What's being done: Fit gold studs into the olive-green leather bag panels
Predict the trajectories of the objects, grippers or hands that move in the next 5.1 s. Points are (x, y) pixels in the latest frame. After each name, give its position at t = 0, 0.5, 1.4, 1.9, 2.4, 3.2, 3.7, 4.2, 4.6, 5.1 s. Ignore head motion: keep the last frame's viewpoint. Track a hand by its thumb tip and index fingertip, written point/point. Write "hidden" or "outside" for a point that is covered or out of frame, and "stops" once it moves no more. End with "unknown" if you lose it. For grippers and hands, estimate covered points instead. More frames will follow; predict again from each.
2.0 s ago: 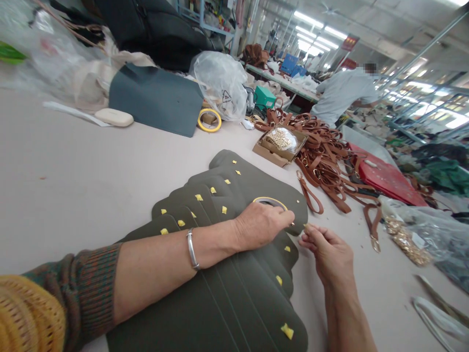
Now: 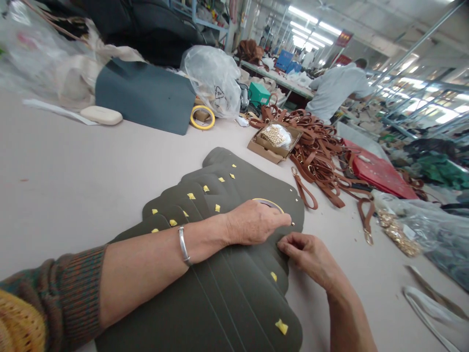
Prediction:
left hand: (275, 226)/(282, 227) (280, 225)/(293, 212) (270, 222)/(272, 225) (269, 222)/(270, 226) (269, 222)/(270, 226) (284, 226)/(295, 215) (280, 225)/(282, 220) (281, 224)/(280, 224) (271, 223)/(271, 227) (269, 223)/(270, 228)
right hand: (282, 242)/(282, 248) (287, 227)/(281, 224) (296, 225)/(296, 227) (291, 223)/(297, 222) (291, 223)/(290, 226) (290, 228)/(289, 220) (287, 227)/(283, 226) (298, 219)/(298, 222) (295, 221)/(294, 224) (294, 220)/(298, 220)

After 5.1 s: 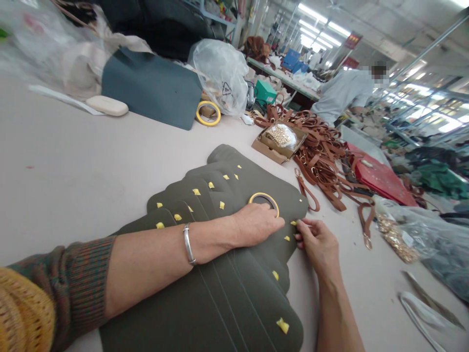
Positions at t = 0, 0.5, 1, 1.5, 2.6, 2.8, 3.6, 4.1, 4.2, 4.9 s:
left hand: (271, 223)/(272, 228) (271, 222)/(273, 227) (282, 224)/(288, 223) (284, 226)/(290, 217) (272, 223)/(274, 226) (270, 223)/(272, 226) (272, 220)/(277, 222) (284, 220)/(292, 218) (285, 221)/(298, 213) (279, 221)/(280, 219)
right hand: (296, 221)/(299, 221) (292, 220)/(290, 224) (292, 231)/(290, 233) (289, 227)/(284, 225) (293, 220)/(293, 225) (292, 220)/(296, 220) (292, 222)/(290, 227) (286, 232)/(285, 237) (289, 227)/(287, 228) (287, 223)/(283, 222)

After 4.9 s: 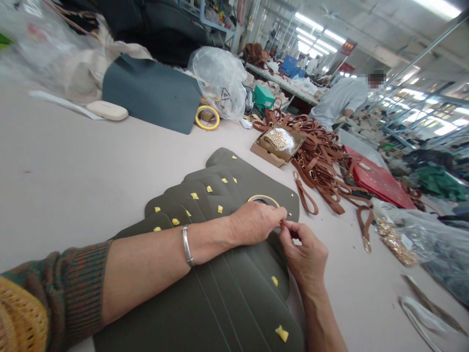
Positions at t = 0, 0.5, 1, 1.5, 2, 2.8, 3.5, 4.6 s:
left hand: (278, 225)/(279, 223) (281, 223)/(281, 224) (270, 218)/(272, 223) (268, 220)/(270, 224) (266, 220)/(269, 224) (277, 219)/(282, 220) (278, 221)/(282, 214) (268, 221)/(269, 226)
right hand: (287, 228)/(283, 226) (285, 221)/(285, 225) (292, 214)/(291, 216) (289, 213)/(292, 212) (290, 213)/(288, 216) (292, 229)/(291, 234) (286, 222)/(280, 222) (292, 219)/(291, 224)

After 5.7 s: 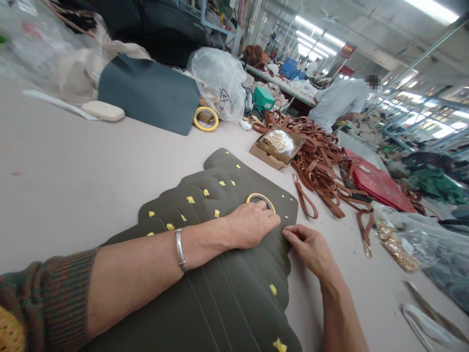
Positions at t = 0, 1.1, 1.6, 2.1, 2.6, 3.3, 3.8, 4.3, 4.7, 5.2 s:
yellow tape roll: (260, 205) (239, 201) (258, 198) (278, 195) (257, 198) (263, 199) (259, 199) (267, 200) (255, 198) (252, 200)
fanned stack of olive-green leather panels: (212, 256) (188, 252) (201, 244) stops
left hand: (264, 224)/(269, 229) (247, 223)/(251, 221) (295, 196)/(299, 198) (279, 199)/(284, 196) (269, 216)/(274, 212) (276, 219)/(286, 204) (275, 214)/(274, 215) (280, 219)/(279, 218) (266, 215)/(269, 216) (261, 216)/(264, 221)
right hand: (283, 231)/(281, 235) (257, 226)/(253, 214) (297, 216)/(297, 208) (298, 217)/(299, 214) (286, 214)/(294, 207) (282, 219)/(278, 213) (282, 218)/(279, 216) (284, 215)/(285, 220) (275, 227)/(276, 233) (277, 228)/(279, 231)

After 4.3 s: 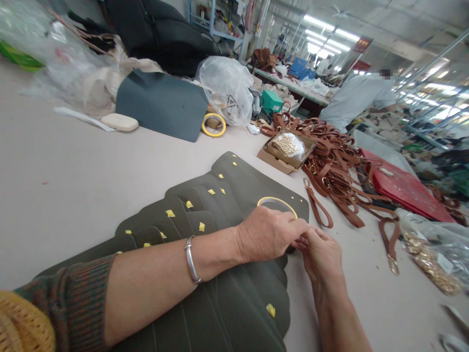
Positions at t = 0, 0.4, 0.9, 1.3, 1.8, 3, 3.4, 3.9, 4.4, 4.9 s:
yellow tape roll: (277, 209) (265, 207) (261, 208) (267, 206) (275, 209) (262, 209) (262, 209) (261, 209) (263, 202) (266, 202)
left hand: (292, 231)/(291, 230) (276, 225)/(280, 227) (271, 226)/(274, 231) (278, 225)/(283, 226) (291, 231)/(305, 217) (272, 227)/(273, 232) (272, 227)/(274, 232) (272, 227)/(274, 231) (276, 219)/(278, 221) (284, 220)/(284, 223)
right hand: (296, 226)/(297, 231) (286, 238)/(287, 244) (288, 240)/(290, 242) (285, 239)/(281, 242) (300, 234)/(296, 226) (299, 233)/(299, 237) (294, 231)/(297, 232) (295, 232)/(292, 236) (290, 236)/(287, 240) (286, 237)/(284, 245)

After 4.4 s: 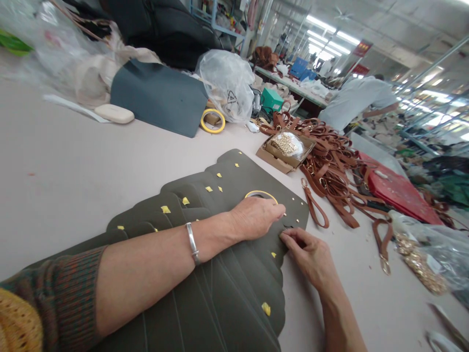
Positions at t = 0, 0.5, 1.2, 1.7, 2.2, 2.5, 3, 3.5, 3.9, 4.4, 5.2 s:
left hand: (273, 217)/(275, 220) (281, 219)/(282, 221) (288, 228)/(294, 213) (278, 214)/(276, 215) (268, 215)/(271, 217) (265, 216)/(268, 220) (265, 217)/(268, 220) (264, 217)/(268, 220) (274, 212)/(279, 212) (284, 220)/(290, 205) (282, 208)/(280, 210)
right hand: (286, 235)/(283, 239) (283, 236)/(280, 243) (289, 228)/(285, 223) (284, 216)/(283, 217) (294, 214)/(293, 216) (286, 212)/(285, 217) (288, 212)/(293, 210) (284, 212)/(284, 215) (284, 226)/(283, 231) (288, 219)/(285, 211) (287, 207)/(287, 212)

